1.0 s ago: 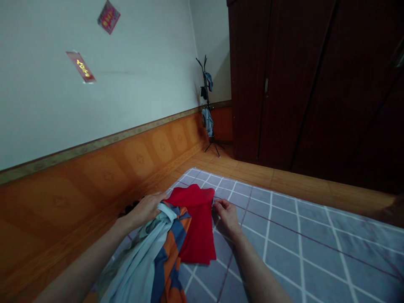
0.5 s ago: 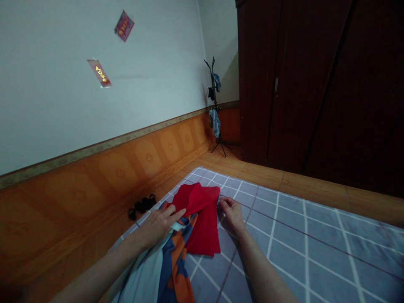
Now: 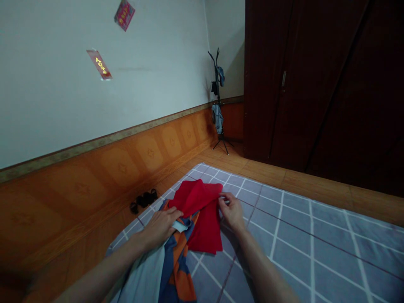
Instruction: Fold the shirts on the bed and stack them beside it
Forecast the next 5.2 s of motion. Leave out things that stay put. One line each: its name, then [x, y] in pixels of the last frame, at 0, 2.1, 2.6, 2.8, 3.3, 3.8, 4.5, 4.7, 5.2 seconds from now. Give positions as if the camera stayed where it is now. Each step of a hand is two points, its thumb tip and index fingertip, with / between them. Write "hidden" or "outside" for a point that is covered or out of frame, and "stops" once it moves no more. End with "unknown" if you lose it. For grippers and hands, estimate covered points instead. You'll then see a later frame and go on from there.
bundle of light blue, striped and red shirts: [159, 261] [140, 232] [177, 236] [179, 234] [180, 233] [180, 233] stops
left hand: [173, 225]/[184, 217] [152, 160]/[159, 160] [203, 184]/[201, 182] [205, 187]/[204, 185] [199, 188]/[204, 185] stops
right hand: [218, 199]/[214, 196] [219, 194]/[217, 194] [226, 200]/[222, 198] stops

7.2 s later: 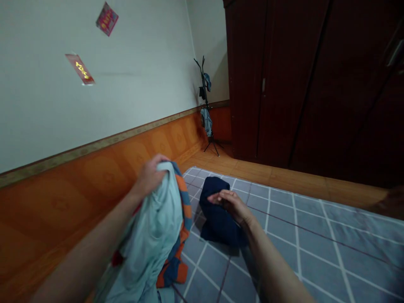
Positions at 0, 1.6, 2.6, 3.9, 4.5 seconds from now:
red shirt with cartoon eyes: [118, 257] [138, 220] [151, 214] stops
navy blue shirt: [218, 215] [210, 203] [207, 193] stops
left hand: [162, 167]/[168, 163] [169, 187]/[170, 188] [205, 215]/[213, 196] [206, 218]/[216, 202] [208, 220]/[219, 210]
right hand: [217, 193]/[216, 202] [242, 188]/[242, 190] [216, 198]/[218, 201] [215, 191]/[217, 197] [220, 190]/[223, 197]

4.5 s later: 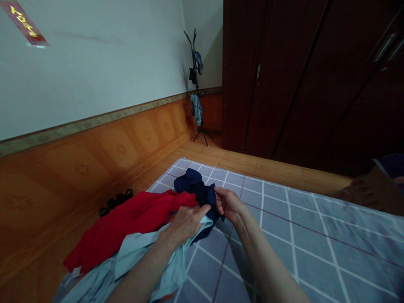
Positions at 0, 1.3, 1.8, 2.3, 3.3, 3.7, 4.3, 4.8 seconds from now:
bundle of light blue, striped and red shirts: [134, 244] hidden [147, 153] [168, 214] [162, 236] [163, 235] [161, 241] [169, 231]
red shirt with cartoon eyes: [126, 221] hidden [123, 194] [130, 200] [144, 210] [144, 218] [147, 224] [172, 203]
navy blue shirt: [199, 190] hidden hidden hidden [157, 234] [165, 236] [158, 268] [158, 268]
right hand: [213, 187]/[216, 194] [230, 203]/[230, 199] [237, 212]/[234, 207] [234, 214]/[233, 208] stops

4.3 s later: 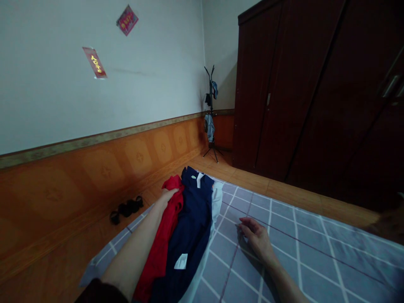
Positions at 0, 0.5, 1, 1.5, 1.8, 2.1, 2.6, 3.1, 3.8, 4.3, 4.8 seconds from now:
bundle of light blue, striped and red shirts: [177, 240] [186, 230] [181, 233] [165, 226] [162, 224] [158, 224] [156, 223] [152, 228] stops
red shirt with cartoon eyes: [165, 223] [188, 207] [195, 202] [188, 196] [190, 197] [191, 195] [193, 196] [193, 211] [196, 248] [206, 239] [212, 265]
navy blue shirt: [191, 227] [191, 227] [210, 219] [204, 202] [203, 205] [212, 185] stops
left hand: [182, 185]/[179, 185] [197, 188]/[197, 177] [208, 227]/[203, 195] [175, 217]/[187, 200] [187, 200]/[180, 183] [190, 202]/[190, 197] [194, 202]/[193, 201] [199, 212]/[200, 207] unknown
right hand: [240, 225]/[239, 221] [240, 224]/[239, 221] [240, 224]/[238, 221] [240, 224]/[239, 222] [240, 224]/[239, 221] [240, 224]/[239, 221] [240, 223]/[240, 220] [239, 226]/[238, 213] [229, 235]/[228, 227] [266, 220]/[267, 223] [237, 272]/[231, 252]

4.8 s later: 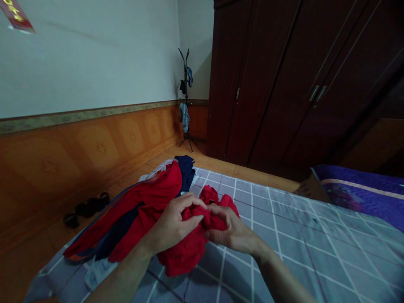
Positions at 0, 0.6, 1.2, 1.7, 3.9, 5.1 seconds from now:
red shirt with cartoon eyes: [186, 234] [203, 182] [218, 208] [239, 205] [278, 193] [295, 146]
left hand: [200, 214]/[205, 212] [186, 141]/[188, 140] [205, 166]/[215, 164] [218, 172]/[225, 172] [330, 87]/[323, 85] outside
right hand: [207, 234]/[202, 220] [261, 180]/[268, 182] [260, 191]/[256, 173] [265, 161]/[261, 165] [279, 125]/[289, 128] unknown

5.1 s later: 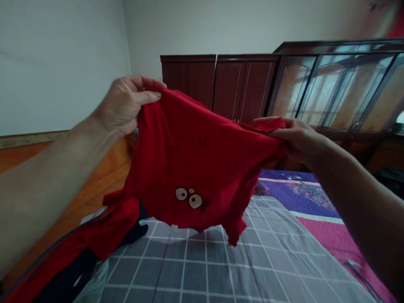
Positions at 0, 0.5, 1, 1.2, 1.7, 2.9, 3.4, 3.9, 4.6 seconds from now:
red shirt with cartoon eyes: [196, 164] [187, 200] [180, 231] [180, 237] [180, 239] [185, 249] [188, 240] [187, 234] [192, 231]

